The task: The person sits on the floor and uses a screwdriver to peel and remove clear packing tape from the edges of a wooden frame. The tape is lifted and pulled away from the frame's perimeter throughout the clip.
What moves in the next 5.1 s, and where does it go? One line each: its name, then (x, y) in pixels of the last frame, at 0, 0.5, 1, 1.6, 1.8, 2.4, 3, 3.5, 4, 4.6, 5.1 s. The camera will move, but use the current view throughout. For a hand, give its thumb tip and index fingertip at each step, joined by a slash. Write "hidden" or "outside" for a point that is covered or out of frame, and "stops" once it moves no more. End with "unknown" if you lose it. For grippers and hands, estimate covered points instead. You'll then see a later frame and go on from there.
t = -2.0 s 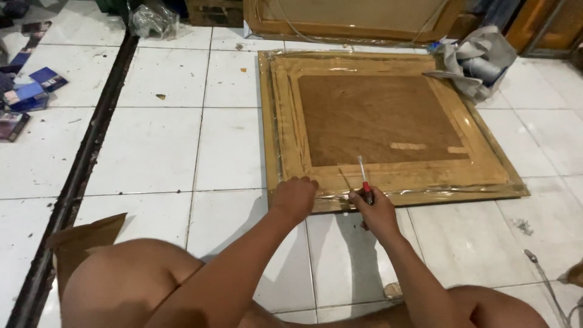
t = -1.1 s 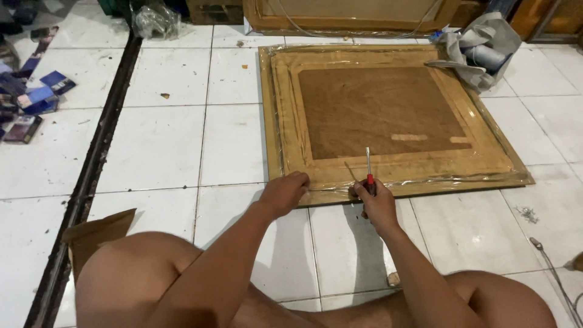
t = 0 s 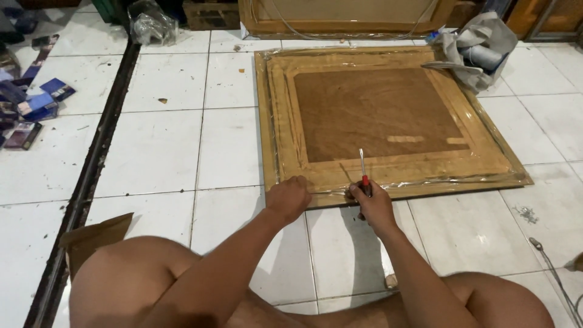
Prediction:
red and black handled screwdriver: (365, 180) (364, 184) (363, 183) (359, 179) (353, 173) (562, 177) outside (509, 195) (509, 195) (485, 192) (471, 213)
left hand: (304, 195)/(298, 193) (302, 186)/(303, 183) (304, 193)/(299, 194) (317, 168)/(318, 167) (328, 177)/(327, 176) (313, 174)/(309, 170) (302, 174)/(303, 172) (311, 182)/(311, 183) (303, 193)/(302, 193) (313, 178)/(308, 187) (292, 197)/(295, 181)
right hand: (350, 187)/(352, 189) (352, 187)/(352, 190) (351, 188)/(351, 190) (346, 184)/(348, 186) (333, 181)/(340, 179) (509, 174)/(518, 176) (554, 216)/(544, 222) (502, 209)/(513, 203) (534, 210)/(559, 211) (482, 185)/(480, 187) (454, 208)/(461, 219)

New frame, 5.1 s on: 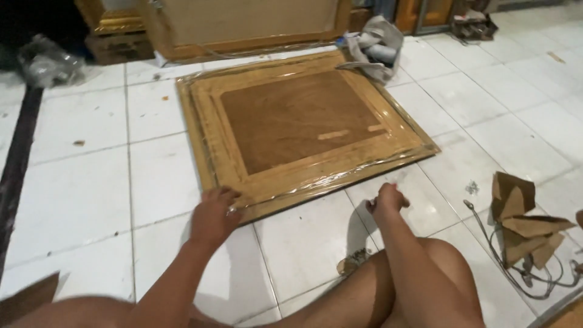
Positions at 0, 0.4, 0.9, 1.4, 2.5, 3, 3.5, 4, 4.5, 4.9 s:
red and black handled screwdriver: (392, 188) (269, 198) (278, 187) (261, 222) (235, 250) (236, 246) (255, 232) (230, 250) (258, 228) (230, 250)
left hand: (237, 212)/(238, 195) (240, 207)/(240, 203) (228, 216)/(228, 221) (238, 219)/(236, 230) (240, 217)/(233, 232) (239, 218)/(233, 235) (238, 220)/(238, 233) stops
right hand: (385, 187)/(394, 196) (283, 205)/(278, 194) (293, 202)/(291, 192) (275, 220)/(270, 213) (253, 238)/(247, 249) (255, 234)/(251, 240) (268, 223)/(265, 232) (249, 238)/(244, 251) (267, 221)/(269, 234) (247, 239)/(244, 252)

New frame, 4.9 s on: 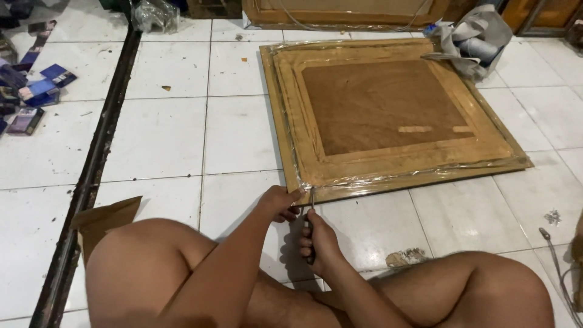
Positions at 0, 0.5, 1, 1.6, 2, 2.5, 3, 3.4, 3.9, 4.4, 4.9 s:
red and black handled screwdriver: (312, 212) (309, 213) (300, 211) (338, 179) (323, 176) (324, 173) (319, 179) (328, 164) (317, 180) stops
right hand: (310, 209)/(305, 220) (310, 208)/(304, 218) (310, 205)/(290, 217) (326, 183)/(331, 188) (315, 188)/(320, 186) (316, 185)/(321, 187) (313, 199)/(315, 192) (320, 177)/(321, 174) (315, 198)/(319, 190) (317, 195)/(322, 192) (316, 193)/(324, 195)

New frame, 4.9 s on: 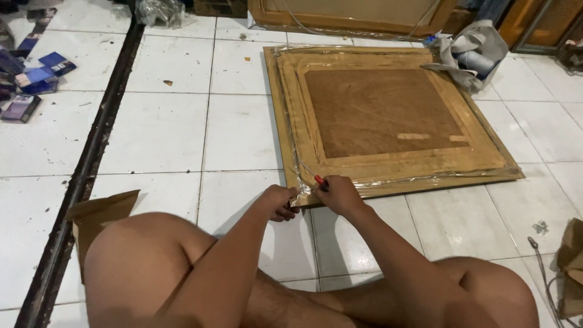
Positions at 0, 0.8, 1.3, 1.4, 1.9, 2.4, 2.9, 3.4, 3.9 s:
red and black handled screwdriver: (320, 180) (318, 178) (321, 177) (316, 180) (323, 178) (341, 151) (534, 209) (555, 247) (501, 190)
left hand: (298, 189)/(293, 201) (299, 189)/(293, 201) (301, 188)/(295, 199) (301, 189)/(295, 200) (301, 188)/(295, 201) (299, 192)/(293, 200) (312, 179)/(297, 165) (305, 188)/(289, 167) (306, 175)/(293, 162)
right hand: (315, 193)/(323, 195) (311, 190)/(319, 191) (317, 187)/(322, 190) (312, 191)/(317, 192) (318, 189)/(324, 195) (333, 158)/(337, 163) (519, 199)/(517, 205) (539, 235)/(540, 237) (495, 187)/(489, 190)

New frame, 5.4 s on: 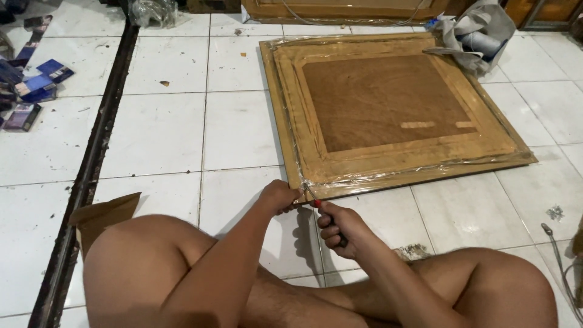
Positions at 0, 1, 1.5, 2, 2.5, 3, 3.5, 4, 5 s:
red and black handled screwdriver: (318, 204) (308, 213) (318, 215) (316, 215) (318, 210) (309, 213) (336, 180) (313, 161) (355, 110)
left hand: (299, 193)/(294, 201) (301, 198)/(297, 203) (307, 201)/(294, 208) (304, 199)/(296, 203) (305, 202)/(299, 205) (306, 196)/(299, 202) (302, 199)/(298, 201) (301, 198)/(298, 198) (305, 188)/(291, 185)
right hand: (323, 202)/(321, 209) (314, 207)/(306, 216) (318, 211)/(319, 227) (318, 209)/(312, 220) (322, 203)/(318, 212) (313, 208)/(304, 223) (318, 178)/(325, 194) (311, 186)/(317, 179) (340, 132)/(346, 125)

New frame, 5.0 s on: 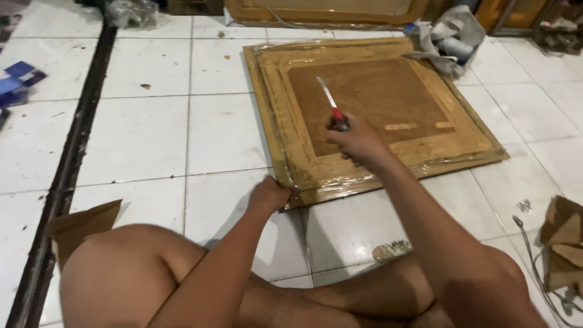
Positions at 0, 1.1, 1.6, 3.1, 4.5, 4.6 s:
red and black handled screwdriver: (337, 114) (530, 223) (363, 178) (293, 226) (327, 189) (324, 190)
left hand: (291, 191)/(277, 189) (266, 161)/(264, 163) (270, 175)/(258, 173) (287, 202)/(277, 200) (285, 191)/(281, 178) (277, 187)/(268, 176)
right hand: (324, 135)/(329, 128) (539, 209)/(527, 208) (365, 163)/(354, 177) (289, 222)/(285, 233) (321, 192)/(320, 197) (318, 192)/(318, 197)

